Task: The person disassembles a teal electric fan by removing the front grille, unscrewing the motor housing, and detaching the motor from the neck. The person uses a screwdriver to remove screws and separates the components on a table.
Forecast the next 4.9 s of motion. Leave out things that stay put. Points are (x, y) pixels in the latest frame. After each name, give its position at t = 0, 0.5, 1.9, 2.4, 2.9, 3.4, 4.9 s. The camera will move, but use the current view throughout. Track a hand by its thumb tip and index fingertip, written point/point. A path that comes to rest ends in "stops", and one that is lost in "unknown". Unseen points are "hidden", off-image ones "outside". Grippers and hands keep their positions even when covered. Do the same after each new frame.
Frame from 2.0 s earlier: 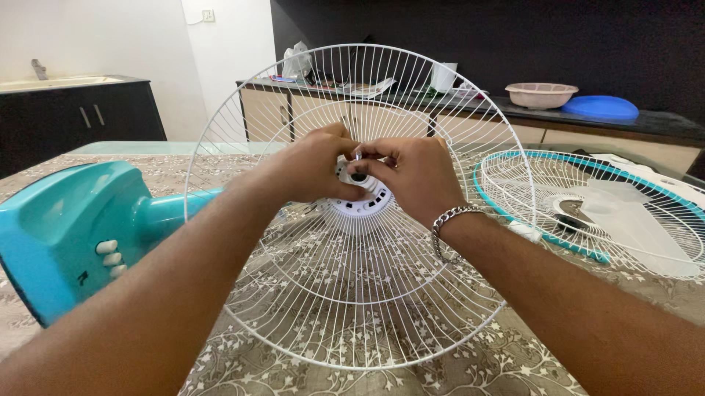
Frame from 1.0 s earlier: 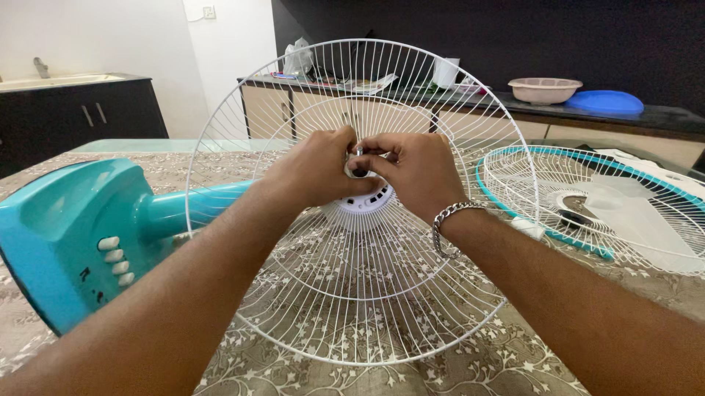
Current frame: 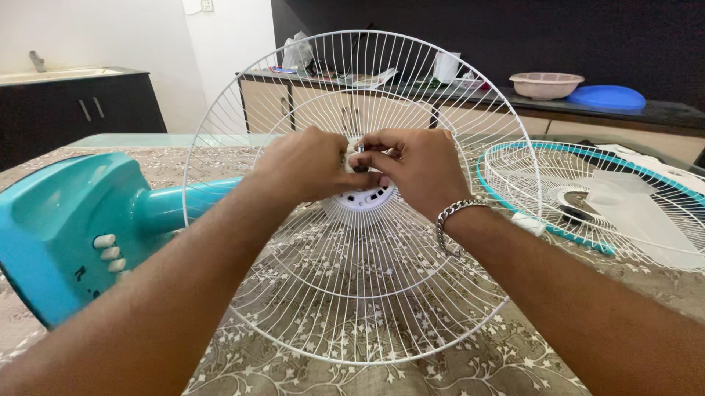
white plastic lock nut: (358, 166) (359, 170) (358, 168) (361, 170) (358, 170) (359, 168) (564, 129)
left hand: (378, 191)/(334, 179) (379, 198)/(358, 127) (375, 197)/(324, 126) (383, 207)/(350, 106) (380, 202)/(353, 109) (370, 190)/(356, 116) (362, 165)/(362, 161)
right hand: (363, 157)/(365, 148) (362, 158)/(365, 146) (361, 154)/(363, 145) (361, 155)/(364, 148) (359, 155)/(363, 146) (360, 154)/(361, 146) (568, 136)/(576, 128)

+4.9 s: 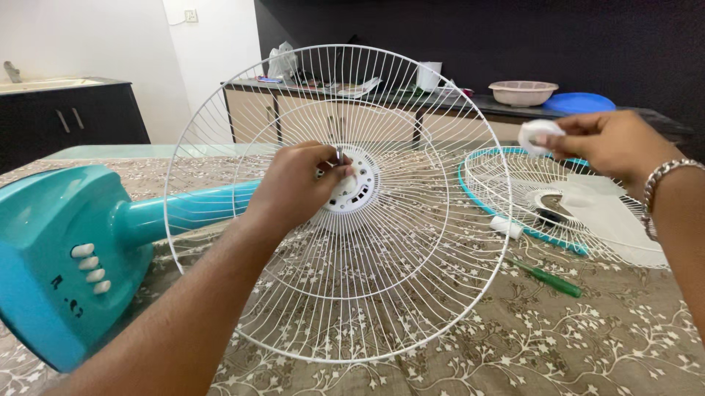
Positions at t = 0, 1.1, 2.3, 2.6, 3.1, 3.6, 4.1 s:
white wire fan grille: (342, 198) (352, 203) (488, 106) (574, 123) (580, 188) stops
left hand: (346, 174)/(346, 169) (356, 171)/(349, 147) (329, 70)/(317, 42) (304, 133)/(308, 107) (357, 299)/(391, 218) (365, 282)/(375, 268) (355, 249)/(364, 243)
right hand: (542, 144)/(550, 136) (503, 211)/(468, 221) (655, 180)/(611, 185) (682, 195)/(643, 204) (671, 203)/(633, 228) (631, 214)/(648, 228) (548, 287)/(569, 287)

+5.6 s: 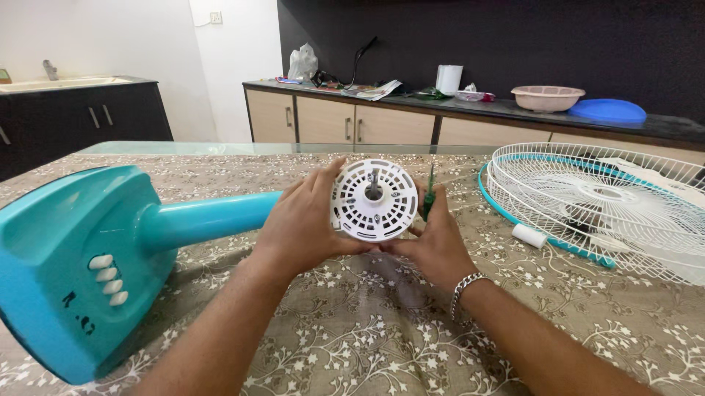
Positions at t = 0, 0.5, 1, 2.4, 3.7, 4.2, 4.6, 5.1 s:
green screwdriver: (428, 196) (448, 176) (443, 193) (433, 203) (411, 182) (413, 179) (416, 187) (418, 198)
left hand: (380, 257)/(339, 158) (368, 255)/(339, 176) (373, 257)/(332, 173) (370, 256)/(330, 178) (372, 257)/(328, 174) stops
right hand: (378, 241)/(410, 189) (441, 190)/(429, 196) (431, 197)/(432, 185) (420, 210)/(426, 199) (406, 185)/(402, 145) (407, 185)/(407, 155) (412, 193)/(415, 168) (410, 199)/(413, 179)

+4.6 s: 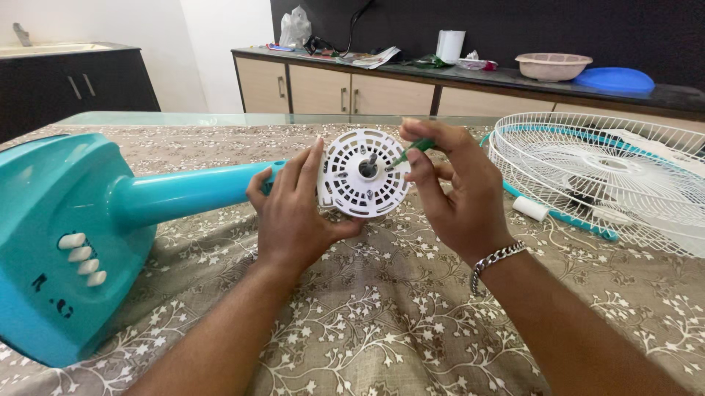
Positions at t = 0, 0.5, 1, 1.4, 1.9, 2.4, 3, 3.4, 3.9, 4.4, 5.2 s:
green screwdriver: (414, 151) (416, 162) (416, 160) (420, 158) (417, 158) (420, 163) (421, 153) (418, 151) (428, 144) (422, 171) (413, 167)
right hand: (411, 158)/(414, 130) (408, 165)/(412, 142) (403, 163)/(407, 136) (403, 162)/(409, 139) (413, 164)/(419, 138) (409, 171)/(412, 143) (406, 160)/(411, 134) (409, 161)/(413, 127) (430, 148)/(435, 117) (386, 184)/(401, 170) (387, 177)/(390, 174)

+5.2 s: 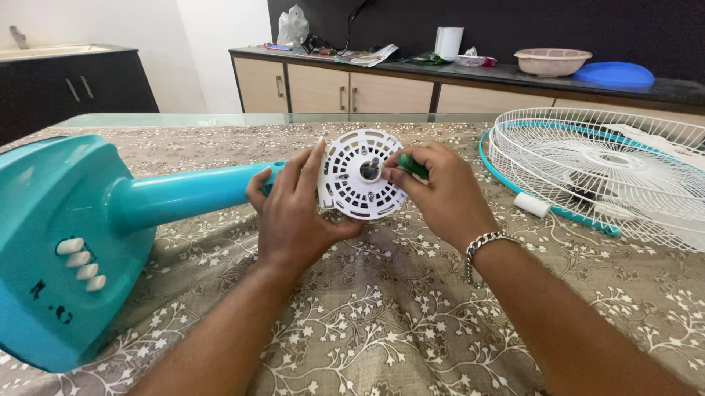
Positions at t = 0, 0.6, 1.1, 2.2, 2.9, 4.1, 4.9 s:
green screwdriver: (411, 165) (406, 169) (418, 169) (406, 166) (404, 163) (396, 159) (396, 168)
right hand: (386, 176)/(389, 172) (393, 179)/(403, 170) (388, 188)/(405, 170) (399, 181)/(395, 167) (384, 183)/(401, 167) (383, 188)/(404, 167) (393, 190)/(392, 168)

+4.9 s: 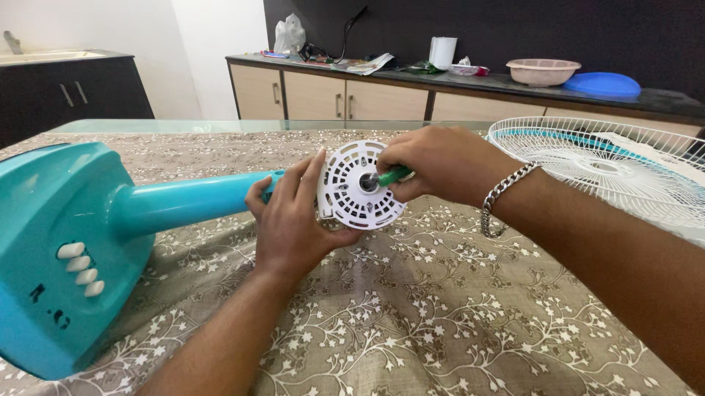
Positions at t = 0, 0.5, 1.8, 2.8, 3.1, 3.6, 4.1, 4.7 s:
green screwdriver: (393, 175) (499, 165) (430, 135) (415, 126) (399, 127) (398, 128) (376, 130) (361, 139)
left hand: (365, 244)/(319, 151) (362, 245)/(315, 151) (359, 222)/(328, 148) (360, 233)/(332, 158) stops
right hand: (390, 196)/(389, 175) (468, 184)/(474, 194) (432, 132)/(425, 137) (407, 119)/(426, 107) (385, 123)/(404, 111) (382, 126)/(399, 115) (359, 129)/(366, 95) (362, 132)/(349, 105)

